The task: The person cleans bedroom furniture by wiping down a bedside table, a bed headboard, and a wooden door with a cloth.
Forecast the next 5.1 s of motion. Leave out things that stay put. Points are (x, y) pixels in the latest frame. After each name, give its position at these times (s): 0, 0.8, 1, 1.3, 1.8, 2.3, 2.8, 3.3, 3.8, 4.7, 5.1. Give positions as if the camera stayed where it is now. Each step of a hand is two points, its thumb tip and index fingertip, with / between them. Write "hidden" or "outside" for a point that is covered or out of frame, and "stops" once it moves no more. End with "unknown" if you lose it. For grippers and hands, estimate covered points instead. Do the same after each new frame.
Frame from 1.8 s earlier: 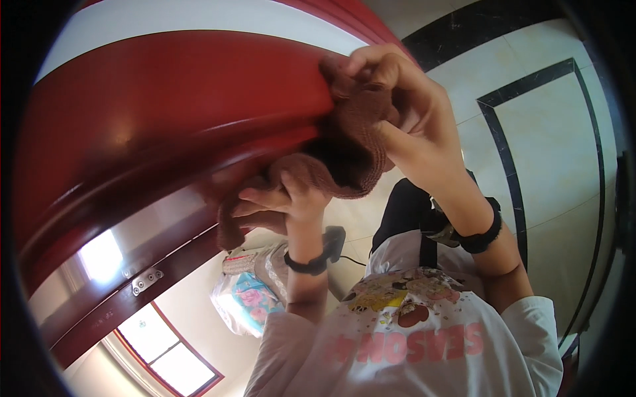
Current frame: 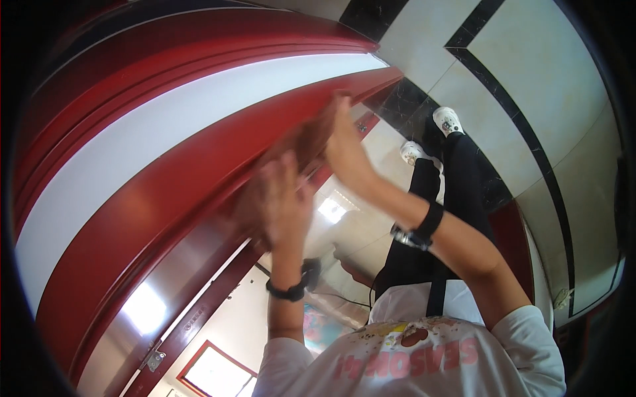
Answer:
brown cleaning cloth: (296, 159) (291, 143) (265, 185) (308, 161) (427, 239) outside outside outside outside outside outside
left hand: (299, 179)/(278, 156) (309, 161)/(279, 144) (266, 186)/(225, 191) (316, 155)/(314, 142) (402, 244)/(417, 240) (492, 379)/(499, 394) outside unknown
right hand: (322, 139)/(331, 104) (303, 152)/(321, 117) (275, 176)/(289, 132) (317, 157)/(323, 134) (440, 245)/(452, 242) outside outside outside outside outside outside

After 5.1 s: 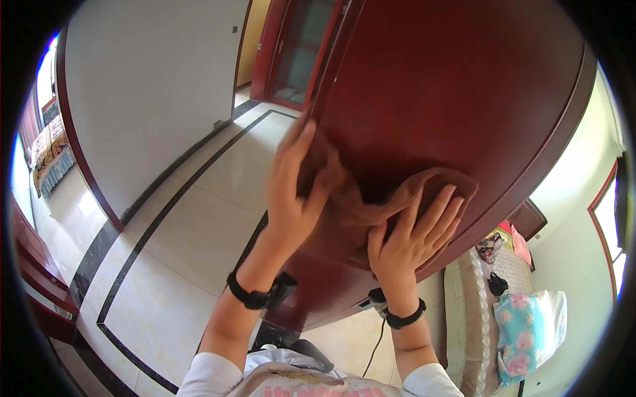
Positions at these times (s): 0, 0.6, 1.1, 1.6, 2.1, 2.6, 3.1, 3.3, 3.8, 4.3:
brown cleaning cloth: (356, 213) (345, 185) (289, 283) (338, 230) (388, 258) (408, 230) (488, 186) (464, 206) (440, 227) (384, 276)
left hand: (322, 170)/(314, 126) (310, 191)/(305, 163) (286, 277)/(281, 267) (365, 244)/(353, 199) (397, 258)/(396, 223) (431, 235)/(424, 179) (493, 201)/(512, 119) (472, 221)/(488, 149) (439, 224)/(456, 175) (392, 270)/(384, 244)
right hand: (385, 214)/(416, 182) (336, 176)/(344, 126) (284, 288)/(273, 270) (367, 256)/(372, 232) (401, 272)/(403, 257) (422, 255)/(442, 227) (474, 207)/(506, 178) (449, 228)/(479, 202) (432, 239)/(463, 207) (384, 282)/(398, 257)

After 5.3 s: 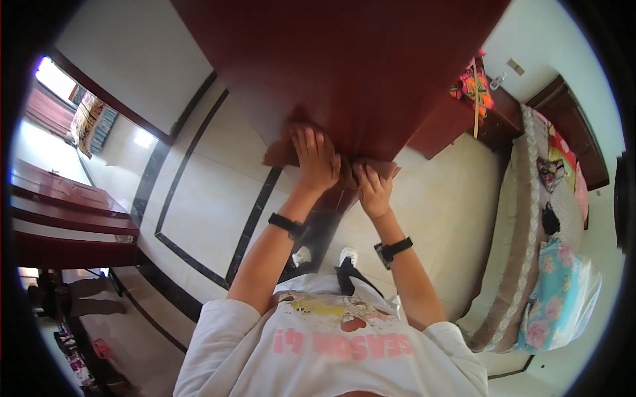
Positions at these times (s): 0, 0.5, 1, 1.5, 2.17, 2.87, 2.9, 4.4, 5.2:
brown cleaning cloth: (336, 161) (344, 121) (327, 173) (304, 153) (315, 174) (319, 187) (317, 182) (285, 118) (278, 109)
left hand: (338, 154)/(320, 131) (359, 124)/(313, 84) (339, 167)/(316, 149) (301, 146)/(294, 137) (310, 168)/(296, 158) (328, 179)/(314, 181) (328, 175)/(311, 176) (285, 95)/(258, 63) (268, 102)/(261, 70)
right hand: (358, 179)/(356, 166) (362, 149)/(362, 120) (328, 174)/(321, 155) (301, 160)/(289, 142) (330, 209)/(326, 184) (314, 203)/(307, 194) (315, 201)/(310, 191) (291, 140)/(289, 111) (273, 126)/(271, 104)

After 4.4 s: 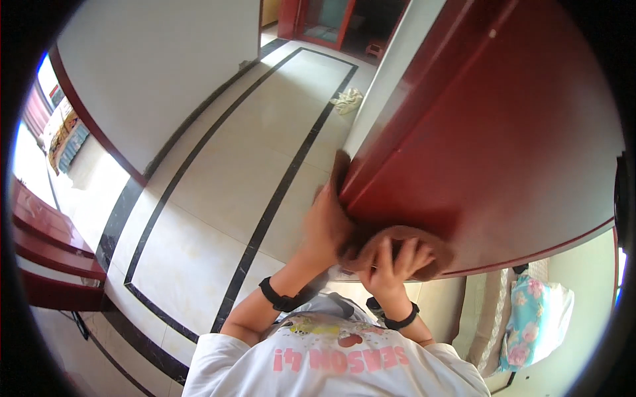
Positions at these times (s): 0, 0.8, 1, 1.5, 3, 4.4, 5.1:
brown cleaning cloth: (373, 238) (361, 224) (382, 227) (322, 251) hidden hidden hidden
left hand: (373, 212)/(341, 161) (353, 217)/(343, 172) (375, 211)/(363, 160) (313, 257)/(303, 236) unknown
right hand: (365, 253)/(380, 233) (340, 234)/(349, 214) (372, 244)/(374, 223) (333, 270)/(318, 260) unknown

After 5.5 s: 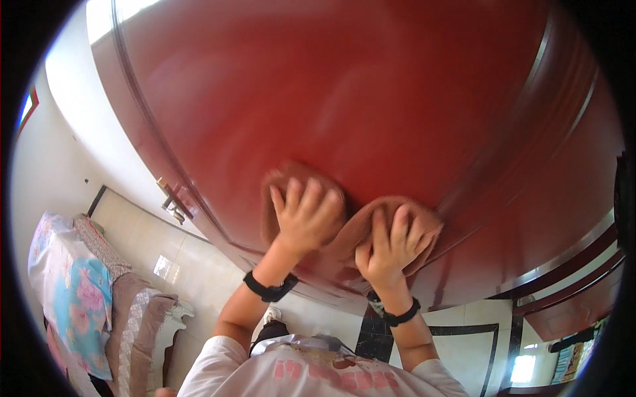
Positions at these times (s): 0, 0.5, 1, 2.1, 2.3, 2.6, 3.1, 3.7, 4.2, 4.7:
brown cleaning cloth: (348, 226) (244, 200) (169, 175) (157, 215) (177, 212) (183, 221) (193, 226) (183, 218) (186, 225) (189, 222)
left hand: (328, 209)/(328, 192) (250, 200)/(241, 176) (175, 153)/(149, 147) (145, 200)/(143, 202) (167, 208)/(164, 203) (168, 202)/(164, 196) (184, 209)/(178, 200) (180, 199)/(187, 203) (179, 200)/(187, 206) (183, 205)/(180, 203)
right hand: (361, 237)/(367, 212) (246, 207)/(237, 184) (180, 178)/(170, 158) (171, 210)/(170, 193) (187, 221)/(193, 215) (191, 212)/(194, 219) (203, 216)/(195, 219) (185, 225)/(192, 213) (179, 216)/(189, 217) (191, 218)/(189, 218)

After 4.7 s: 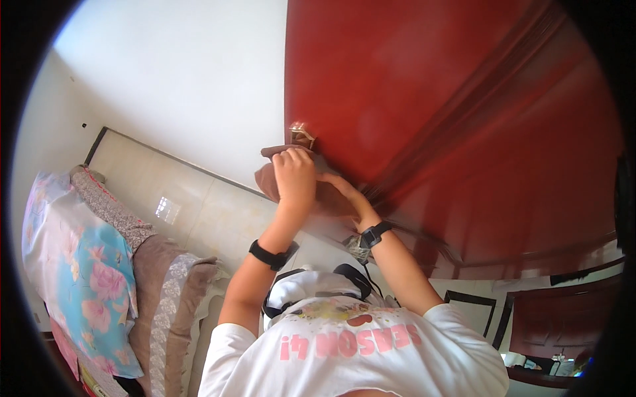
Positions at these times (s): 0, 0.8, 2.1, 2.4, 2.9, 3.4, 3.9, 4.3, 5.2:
brown cleaning cloth: (310, 187) (321, 191) (452, 232) (449, 226) (528, 177) (519, 166) (482, 162) (482, 131) (428, 133)
left hand: (299, 162)/(294, 159) (311, 179)/(293, 169) (416, 208)/(418, 198) (399, 196)/(400, 191) (497, 133)/(507, 111) (491, 153)/(482, 98) (444, 157)/(416, 112) (443, 115)/(416, 68) (439, 135)/(428, 99)
right hand: (318, 182)/(307, 180) (323, 199)/(334, 184) (487, 231)/(491, 222) (491, 228)/(495, 221) (556, 206)/(571, 198) (541, 179)/(560, 185) (501, 161)/(517, 138) (499, 127)/(523, 96) (440, 149)/(449, 120)

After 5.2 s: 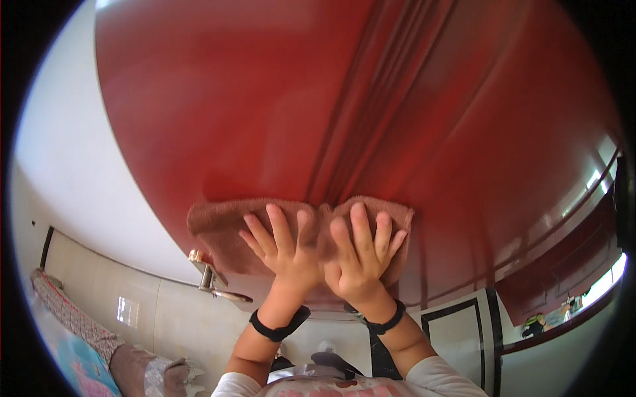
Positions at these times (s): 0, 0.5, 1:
brown cleaning cloth: (310, 238) (332, 193) (308, 220)
left hand: (328, 229)/(301, 202) (328, 234)/(305, 164) (319, 218)/(285, 192)
right hand: (328, 249)/(327, 220) (349, 204)/(366, 138) (310, 213)/(302, 177)

